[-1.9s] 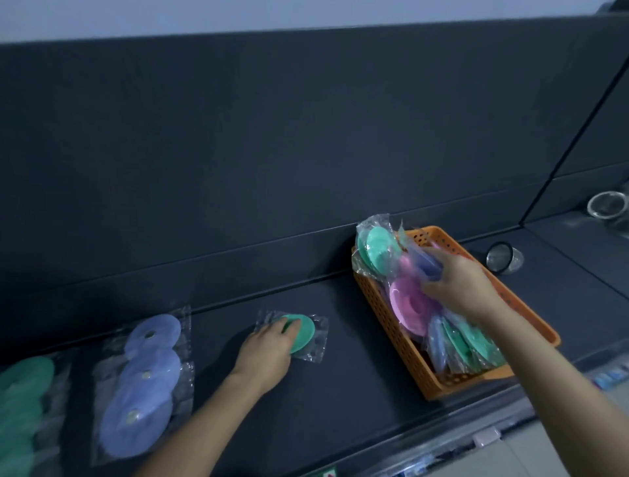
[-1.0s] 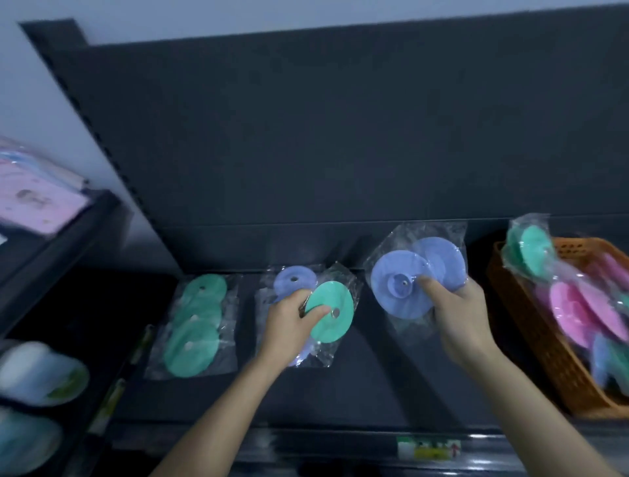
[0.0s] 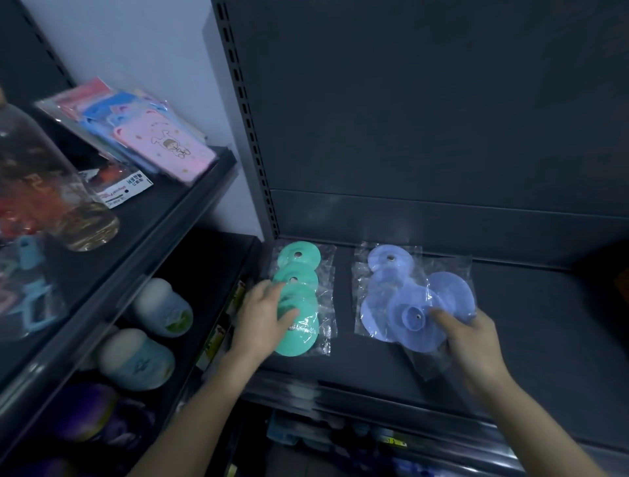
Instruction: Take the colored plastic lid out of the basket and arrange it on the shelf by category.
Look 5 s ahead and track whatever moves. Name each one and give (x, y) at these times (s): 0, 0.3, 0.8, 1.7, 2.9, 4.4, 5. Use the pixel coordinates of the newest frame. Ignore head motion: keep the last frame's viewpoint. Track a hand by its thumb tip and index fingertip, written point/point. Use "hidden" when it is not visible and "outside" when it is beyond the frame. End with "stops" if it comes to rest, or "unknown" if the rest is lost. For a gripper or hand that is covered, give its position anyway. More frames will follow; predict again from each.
pair of bagged blue lids: (430, 311) (428, 312) (423, 306) (417, 338) (396, 345) (402, 348) (402, 348)
left hand: (295, 310)/(282, 281) (317, 327)/(295, 291) (424, 379)/(401, 295) (378, 301)/(396, 311) (375, 332)/(360, 300) (390, 302)/(387, 274) (546, 307)/(545, 287)
right hand: (429, 311)/(425, 313) (427, 313)/(423, 311) (425, 303)/(416, 299) (428, 362)/(436, 353) (426, 337)/(432, 335) (437, 331)/(454, 299) outside

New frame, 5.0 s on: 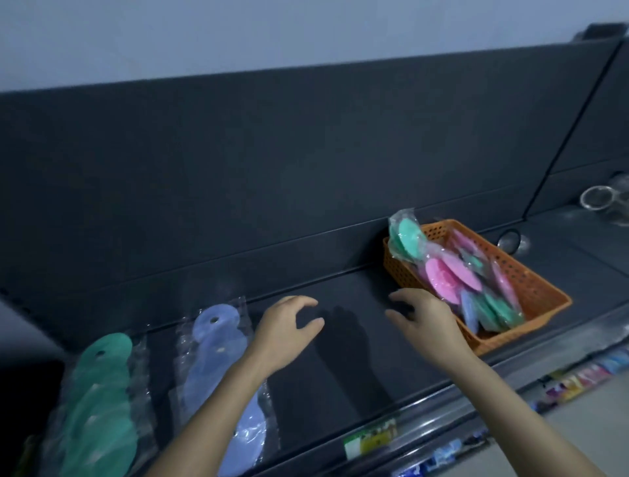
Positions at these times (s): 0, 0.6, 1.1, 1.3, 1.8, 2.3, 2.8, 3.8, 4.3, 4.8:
pink plastic lid in clear bag: (441, 280) (441, 280) (441, 272) (428, 248) (403, 247) (365, 259) (362, 262) (343, 277) (313, 310) (295, 297)
pink plastic lid in clear bag: (460, 270) (460, 270) (458, 257) (458, 255) (430, 256) (395, 276) (391, 281) (368, 302) (338, 341) (324, 326)
pair of bagged pink lids: hidden hidden hidden (562, 223) (562, 223) (473, 250) (470, 253) (447, 243) (381, 304) (389, 313)
left hand: (320, 318)/(319, 300) (427, 292)/(445, 253) (431, 277)/(432, 268) (418, 252)/(427, 262) (399, 228)/(414, 242) (382, 272)/(369, 261) (377, 277)/(367, 264) (352, 296)/(351, 284) (321, 332)/(320, 321) (304, 320)/(302, 308)
right hand: (388, 315)/(389, 296) (479, 283)/(483, 244) (466, 271)/(459, 265) (477, 248)/(470, 249) (445, 273)/(433, 258) (432, 292)/(434, 251) (444, 267)/(443, 250) (436, 247)/(431, 243) (401, 324)/(383, 305) (367, 349)/(363, 302)

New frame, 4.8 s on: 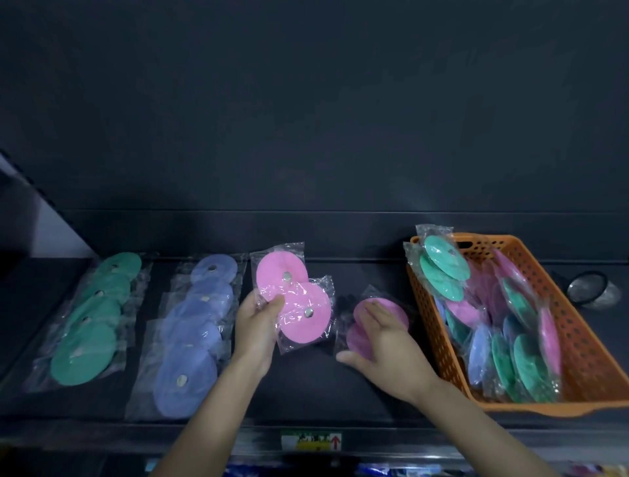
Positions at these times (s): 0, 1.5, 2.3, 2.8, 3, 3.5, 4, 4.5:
pink plastic lid in clear bag: (281, 273) (298, 272) stops
pair of bagged pink lids: (374, 326) (378, 322) (374, 327) (381, 329) (382, 329) (385, 328) (365, 320) (344, 338)
left hand: (283, 299)/(284, 287) (281, 261)/(285, 250) (325, 308)/(330, 287) (362, 374)/(371, 320) (377, 362)/(362, 320) (356, 338)/(354, 327) (329, 344)/(336, 337) (327, 308)/(333, 314)
right hand: (334, 355)/(356, 302) (317, 292)/(318, 287) (355, 319)/(366, 307) (376, 325)/(384, 308) (394, 311)/(391, 301) (406, 312)/(393, 301) (401, 325)/(392, 315) (380, 333)/(368, 331)

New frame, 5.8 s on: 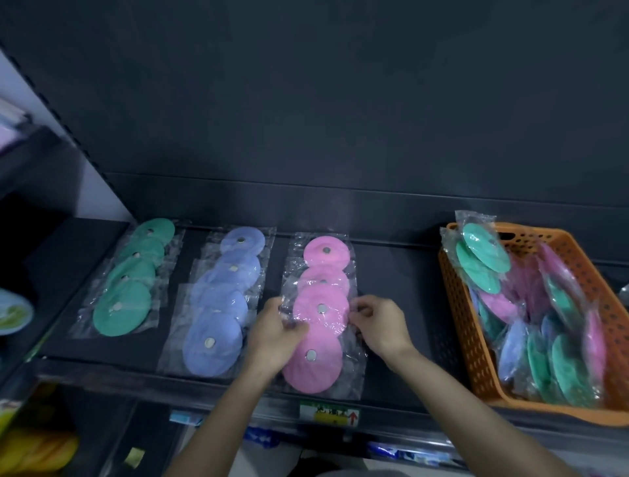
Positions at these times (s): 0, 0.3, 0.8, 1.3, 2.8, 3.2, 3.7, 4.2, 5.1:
pair of bagged pink lids: (317, 334) (317, 335) (319, 330) (318, 313) stops
green plastic lid in clear bag: (486, 247) (486, 247) (486, 247) (486, 247) (486, 247) (488, 248) (528, 254) (567, 257) (534, 230)
green plastic lid in clear bag: (477, 269) (477, 269) (477, 269) (477, 269) (477, 269) (489, 275) (551, 284) (624, 293) outside
green plastic lid in clear bag: (561, 299) (561, 299) (561, 299) (561, 299) hidden (557, 287) (602, 294) outside outside
pink plastic lid in clear bag: (594, 345) (594, 345) (594, 345) (594, 345) (594, 345) hidden hidden hidden outside
left hand: (305, 323)/(293, 304) (302, 325)/(279, 286) (309, 321)/(293, 282) (315, 279)/(309, 254) (449, 247)/(431, 232) (486, 241)/(450, 238) (516, 252)/(496, 245) (549, 258)/(544, 263) (519, 242)/(523, 241)
right hand: (353, 315)/(347, 318) (337, 318)/(346, 297) (351, 319)/(351, 309) (316, 349)/(332, 286) (515, 282)/(512, 265) (526, 309)/(541, 272) (603, 318)/(589, 276) outside outside

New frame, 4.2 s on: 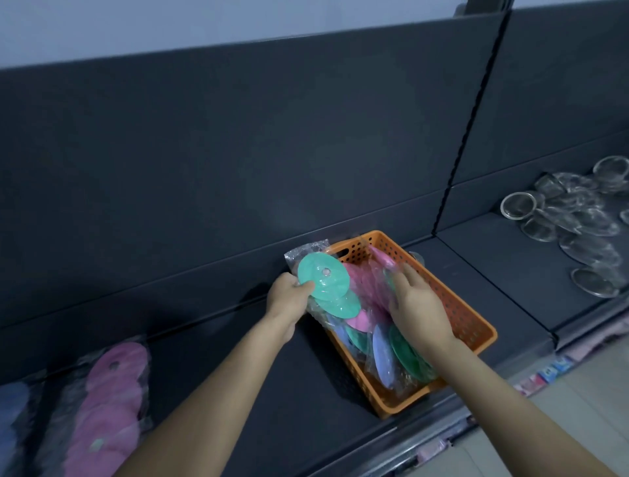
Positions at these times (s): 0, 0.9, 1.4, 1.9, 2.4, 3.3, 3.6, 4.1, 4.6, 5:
green plastic lid in clear bag: (323, 275) (280, 269) (203, 302) (214, 372) (209, 361) (182, 357) (183, 344) (245, 406) (249, 416) (251, 421)
green plastic lid in clear bag: (340, 302) (306, 302) (212, 351) (185, 444) (129, 438) (129, 438) (129, 438) (129, 438) (129, 438) (154, 402)
green plastic lid in clear bag: (392, 282) (399, 271) (326, 266) (279, 351) (282, 350) (274, 376) (271, 395) (231, 361) stops
pink plastic lid in clear bag: hidden (420, 313) (322, 327) (280, 412) (280, 409) (285, 432) (287, 439) (288, 421) (289, 376) (289, 380)
blue plastic lid in clear bag: hidden hidden hidden hidden hidden (198, 370) (198, 370) (198, 370) (198, 370) (222, 347)
left hand: (309, 284)/(305, 290) (268, 286)/(273, 283) (200, 328)/(213, 312) (193, 386)/(196, 386) (193, 364)/(184, 370) (173, 365)/(166, 365) (166, 349)/(166, 348) (223, 403)/(222, 390) (231, 404)/(231, 374) (251, 432)/(233, 367)
right hand: (401, 297)/(393, 278) (424, 280)/(414, 281) (347, 284)/(342, 285) (295, 359)/(287, 353) (296, 356)/(290, 350) (283, 387)/(285, 374) (278, 395)/(287, 388) (283, 439)/(290, 368) (305, 366)/(306, 347) (259, 336)/(257, 339)

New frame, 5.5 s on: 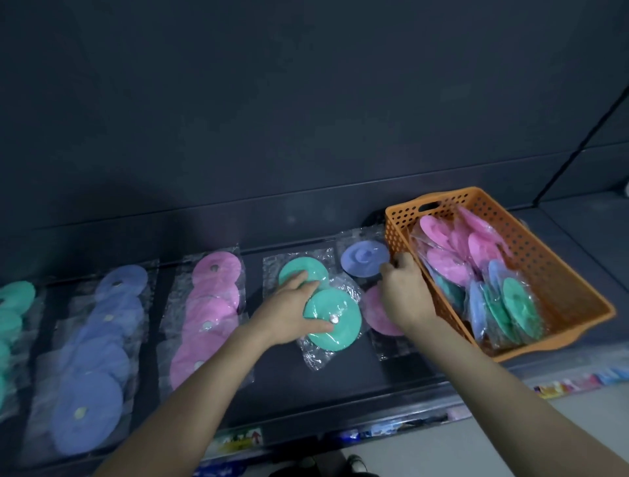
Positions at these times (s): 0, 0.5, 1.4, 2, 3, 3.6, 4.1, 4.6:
green plastic lid in clear bag: (332, 319) (336, 337) (303, 315) (307, 319) stops
green plastic lid in clear bag: (303, 275) (301, 278) (289, 254) (287, 256) (290, 255) (290, 255) (290, 255) hidden
green plastic lid in clear bag: (309, 288) (309, 288) (309, 288) (309, 288) (306, 280) (289, 279) (289, 279) hidden
pink plastic lid in clear bag: (383, 311) (383, 311) (383, 311) (383, 311) (383, 311) (385, 305) (385, 264) (314, 273)
blue plastic lid in clear bag: (365, 259) (365, 259) (365, 259) (365, 259) (365, 259) (367, 254) (356, 228) (290, 254)
left hand: (333, 325)/(317, 275) (281, 286)/(280, 266) (289, 264)/(292, 250) (258, 273)/(271, 260) (298, 270)/(306, 255) (352, 272)/(374, 247) (327, 241)/(339, 215) (279, 263)/(294, 253)
right hand: (391, 279)/(386, 267) (330, 334)/(340, 295) (297, 307)/(303, 272) (304, 326)/(305, 282) (319, 310)/(332, 274) (381, 336)/(387, 294) (403, 276)/(390, 254) (338, 300)/(316, 277)

